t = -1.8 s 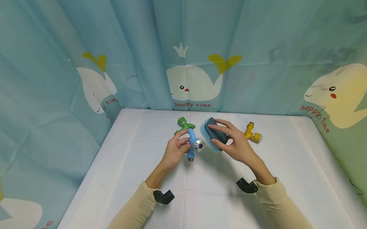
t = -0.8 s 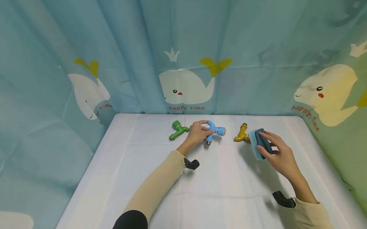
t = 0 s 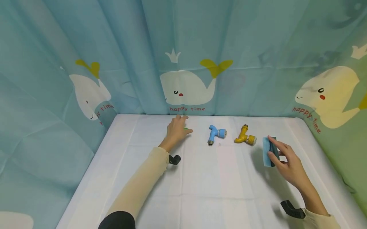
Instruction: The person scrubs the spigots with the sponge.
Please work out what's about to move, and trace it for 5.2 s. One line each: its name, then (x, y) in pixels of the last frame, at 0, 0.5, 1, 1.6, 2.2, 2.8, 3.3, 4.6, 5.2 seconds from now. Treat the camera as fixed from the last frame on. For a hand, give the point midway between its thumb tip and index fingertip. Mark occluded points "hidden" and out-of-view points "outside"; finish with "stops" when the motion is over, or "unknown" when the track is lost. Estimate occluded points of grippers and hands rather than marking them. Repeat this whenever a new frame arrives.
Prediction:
green spigot: (186, 129) (186, 129) (182, 126) (185, 135) (197, 138) (189, 138) (185, 135) (181, 133) (189, 139)
blue sponge: (270, 151) (268, 156) (267, 159) (256, 157) (208, 148) (209, 146) (202, 146) (207, 142) (208, 147)
left hand: (191, 124) (184, 128) (183, 126) (180, 128) (195, 140) (193, 139) (189, 136) (184, 133) (190, 140)
right hand: (270, 147) (267, 151) (266, 154) (254, 153) (210, 147) (205, 148) (199, 151) (200, 146) (204, 145)

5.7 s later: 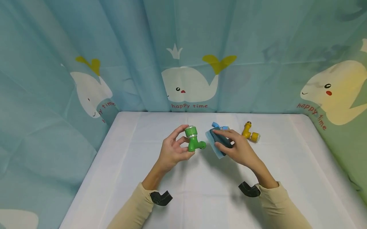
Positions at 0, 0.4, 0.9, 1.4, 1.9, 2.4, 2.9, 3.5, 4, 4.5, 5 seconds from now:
green spigot: (194, 141) (194, 139) (192, 134) (192, 138) (191, 137) (194, 141) (196, 153) (196, 150) (197, 144) stops
blue sponge: (218, 142) (214, 141) (207, 148) (214, 140) (204, 142) (211, 139) (204, 140) (205, 136) (213, 133) (208, 136) (212, 133)
right hand: (213, 139) (215, 135) (214, 134) (208, 139) (201, 144) (201, 147) (201, 147) (203, 141) (208, 135) stops

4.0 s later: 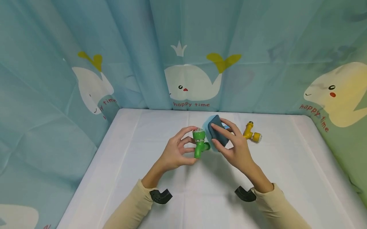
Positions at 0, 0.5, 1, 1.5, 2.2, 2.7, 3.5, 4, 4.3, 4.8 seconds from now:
green spigot: (200, 143) (199, 146) (199, 144) (196, 140) (199, 152) (199, 145) (197, 141) (194, 139) (191, 139) (192, 141)
blue sponge: (216, 133) (211, 135) (215, 133) (211, 140) (208, 139) (216, 133) (210, 144) (212, 150) (219, 146) (219, 148)
left hand: (197, 144) (198, 145) (198, 144) (195, 141) (198, 143) (199, 146) (196, 143) (192, 140) stops
right hand: (211, 135) (210, 138) (210, 136) (206, 146) (204, 146) (208, 140) (209, 145) (209, 148) (218, 145) (218, 147)

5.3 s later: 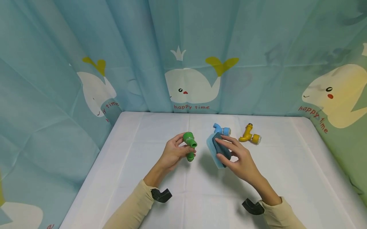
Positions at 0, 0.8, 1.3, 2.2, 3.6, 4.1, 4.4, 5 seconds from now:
green spigot: (190, 144) (195, 144) (195, 148) (194, 143) (190, 137) (191, 139) (190, 135) (188, 133)
blue sponge: (218, 150) (223, 150) (209, 146) (210, 144) (205, 140) (212, 141) (208, 142) (208, 139)
left hand: (192, 141) (191, 139) (198, 146) (196, 144) (191, 140) (193, 143) (192, 138) (191, 134)
right hand: (217, 149) (222, 149) (208, 148) (205, 145) (205, 138) (206, 140) (201, 142) (200, 139)

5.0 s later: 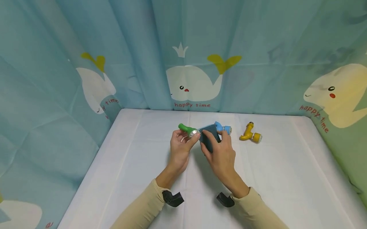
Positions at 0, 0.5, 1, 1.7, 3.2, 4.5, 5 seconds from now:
green spigot: (189, 131) (189, 130) (191, 132) (197, 139) (202, 155) (199, 155) (198, 156)
blue sponge: (210, 137) (209, 136) (210, 139) (213, 133) (215, 144) (215, 155) (214, 153)
left hand: (192, 132) (191, 132) (190, 130) (197, 136) (202, 159) (200, 157) (198, 156)
right hand: (202, 138) (205, 135) (203, 139) (208, 137) (215, 140) (210, 149) (210, 150)

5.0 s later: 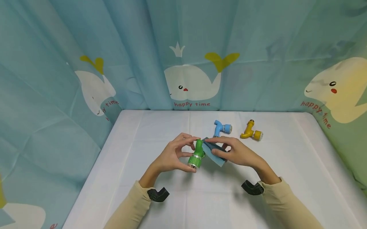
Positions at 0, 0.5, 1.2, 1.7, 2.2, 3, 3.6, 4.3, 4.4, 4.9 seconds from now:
green spigot: (197, 155) (197, 156) (196, 153) (195, 150) (194, 143) (194, 145) (189, 147) (191, 149) stops
blue sponge: (214, 152) (212, 155) (212, 153) (212, 152) (208, 145) (208, 142) (218, 142) (221, 146) stops
left hand: (197, 155) (197, 157) (196, 154) (195, 151) (195, 142) (197, 144) (193, 137) (194, 144) stops
right hand: (209, 149) (207, 149) (207, 146) (207, 146) (207, 142) (204, 148) (215, 143) (218, 144) stops

